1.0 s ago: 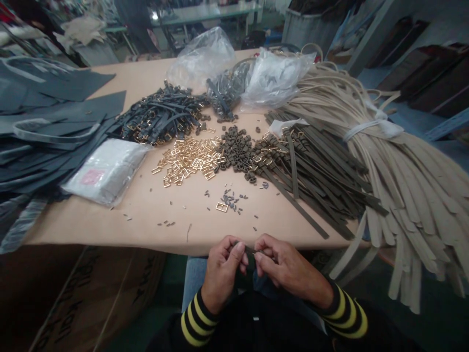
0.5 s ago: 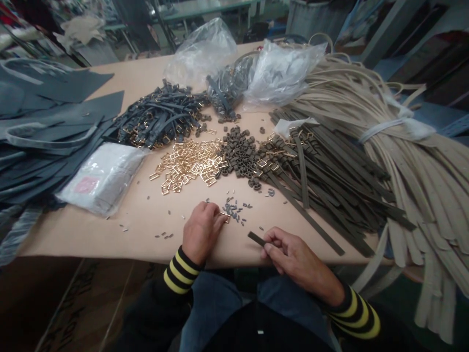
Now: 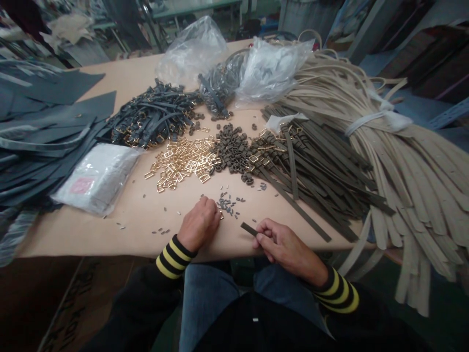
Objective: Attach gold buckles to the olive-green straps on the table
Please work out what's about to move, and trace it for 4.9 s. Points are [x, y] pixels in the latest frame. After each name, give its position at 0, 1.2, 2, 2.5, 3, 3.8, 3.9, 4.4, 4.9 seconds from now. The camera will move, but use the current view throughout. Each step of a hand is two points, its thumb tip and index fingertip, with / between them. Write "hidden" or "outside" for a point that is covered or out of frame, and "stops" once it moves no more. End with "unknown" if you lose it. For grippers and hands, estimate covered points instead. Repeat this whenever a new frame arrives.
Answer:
olive-green strap: [251, 231] [265, 257] [264, 267] [261, 275] [274, 265] [277, 264] [276, 266] [277, 285] [264, 310]
gold buckle: [220, 214] [256, 275] [253, 284] [256, 296] [257, 288] [259, 290] [259, 290] [252, 287] [254, 286]
left hand: [217, 212]/[217, 216] [256, 266]/[250, 267] [257, 267]/[255, 273] [260, 278]/[257, 284] [260, 278]/[260, 275] [264, 282]/[259, 285] [264, 283]/[260, 289] [261, 283]/[254, 292] [262, 283]/[257, 297]
right hand: [258, 238]/[258, 240] [259, 271]/[258, 267] [258, 283]/[255, 279] [262, 283]/[259, 281] [259, 277]/[260, 272] [258, 275]/[260, 277] [258, 278]/[260, 280] [263, 289]/[255, 286] [264, 292]/[264, 294]

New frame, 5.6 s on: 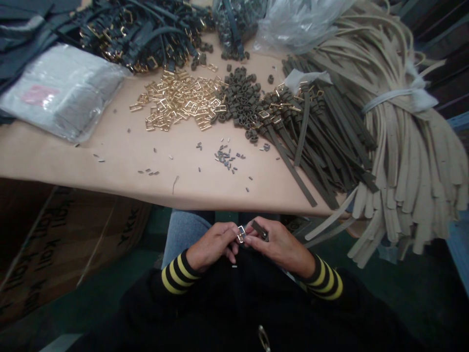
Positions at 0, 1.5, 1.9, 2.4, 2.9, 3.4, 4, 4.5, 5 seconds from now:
olive-green strap: [259, 231] [251, 238] [249, 241] [246, 237] [241, 233] [242, 231] [248, 237] [251, 245] [254, 240]
gold buckle: [240, 234] [245, 235] [248, 241] [250, 239] [249, 240] [248, 237] [251, 234] [251, 242] [245, 242]
left hand: [247, 228]/[243, 243] [246, 231]/[239, 236] [251, 238]/[246, 242] [248, 237]/[244, 236] [238, 224]/[235, 228] [240, 225]/[235, 227] [241, 238]/[256, 234] [247, 252]/[251, 255] [246, 241]/[240, 245]
right hand: [246, 237]/[247, 237] [255, 240]/[256, 247] [250, 240]/[248, 232] [251, 240]/[248, 241] [250, 241]/[248, 242] [250, 240]/[248, 240] [247, 233]/[246, 239] [249, 247]/[248, 249] [247, 243]/[246, 247]

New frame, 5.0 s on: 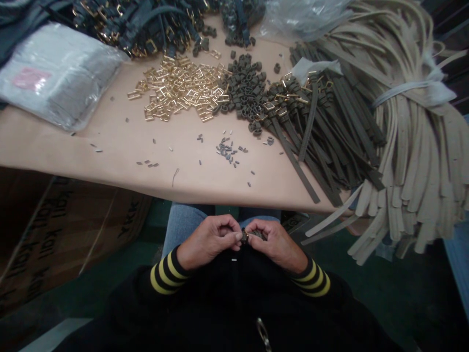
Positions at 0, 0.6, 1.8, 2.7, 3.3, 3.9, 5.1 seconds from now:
olive-green strap: [254, 235] [255, 232] [252, 234] [246, 243] [249, 238] [251, 236] [254, 195]
gold buckle: [245, 237] [242, 228] [242, 232] [242, 239] [237, 236] [235, 233] [215, 204]
left hand: [246, 236]/[240, 239] [249, 233]/[236, 229] [243, 220]/[242, 220] [241, 237]/[235, 233] [242, 240]/[234, 233] [246, 239]/[230, 228] [232, 195]/[227, 209]
right hand: [246, 237]/[246, 241] [246, 235]/[246, 228] [249, 237]/[249, 237] [249, 245]/[250, 246] [246, 243]/[252, 248] [247, 241]/[258, 250] [258, 130]/[255, 136]

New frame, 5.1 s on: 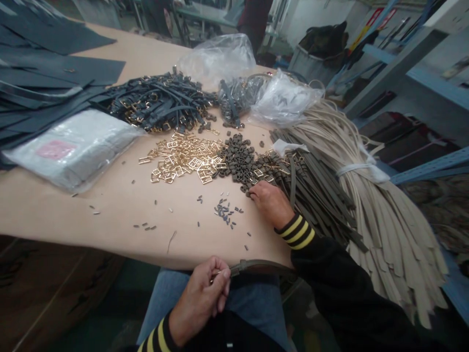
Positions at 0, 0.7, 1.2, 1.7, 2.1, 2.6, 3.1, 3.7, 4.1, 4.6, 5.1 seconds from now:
olive-green strap: [254, 264] [254, 267] [243, 276] [256, 294] [255, 301] [253, 300] [251, 314] [245, 320] [243, 312] [248, 326] [242, 308]
gold buckle: [215, 277] [218, 279] hidden hidden hidden hidden [238, 310] [236, 319] [232, 312] [231, 320] [225, 309]
left hand: [233, 266]/[227, 282] [235, 270]/[230, 283] [235, 272]/[231, 289] [244, 291]/[241, 306] [243, 297]/[241, 312] [246, 302]/[246, 311] [245, 306]/[244, 307] [249, 326]/[245, 312] [242, 316]/[242, 320] [241, 321]/[249, 321] [240, 308]/[239, 310]
right hand: [253, 194]/[250, 198] [252, 196]/[251, 199] [252, 269]/[252, 280] [262, 295]/[264, 310] [260, 305]/[259, 314] [259, 303]/[260, 315] [254, 314]/[247, 307] [246, 317]/[253, 308] [246, 310]/[246, 293] [247, 325]/[243, 322] [247, 309]/[246, 310]

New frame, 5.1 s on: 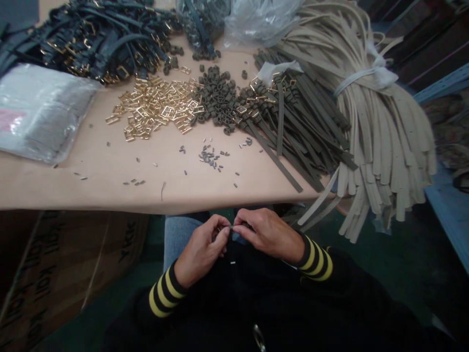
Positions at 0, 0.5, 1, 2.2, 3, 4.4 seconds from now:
olive-green strap: [232, 229] [241, 231] [240, 236] [254, 182] [292, 123] [292, 123]
gold buckle: [218, 232] [219, 235] [227, 236] [246, 179] hidden hidden
left hand: [230, 229]/[230, 231] [233, 233]/[231, 237] [231, 235]/[232, 240] [248, 175]/[246, 182] [245, 154]/[246, 148] [223, 212]/[220, 226]
right hand: [237, 229]/[237, 231] [246, 237]/[249, 229] [248, 238]/[252, 251] [262, 184]/[265, 191] [322, 107]/[321, 115] [229, 228]/[227, 226]

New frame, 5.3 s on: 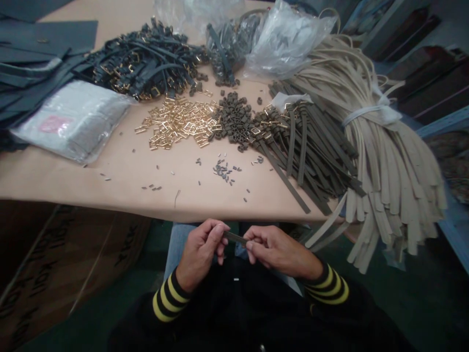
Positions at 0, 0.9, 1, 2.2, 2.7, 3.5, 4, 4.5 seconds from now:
olive-green strap: [236, 238] [236, 234] [234, 233] [228, 226] [242, 230] [228, 223] [230, 227] [229, 229]
left hand: [225, 226]/[229, 231] [231, 238]/[235, 238] [230, 236]/[233, 239] [226, 232]/[225, 230] [216, 218]/[217, 236] [221, 213]/[224, 232] [222, 213]/[225, 219] [221, 226]/[224, 223]
right hand: [249, 246]/[250, 253] [235, 239]/[236, 239] [235, 239]/[236, 239] [235, 232]/[235, 234] [266, 240]/[262, 243] [229, 224]/[235, 235] [231, 229]/[229, 237] [236, 237]/[235, 237]

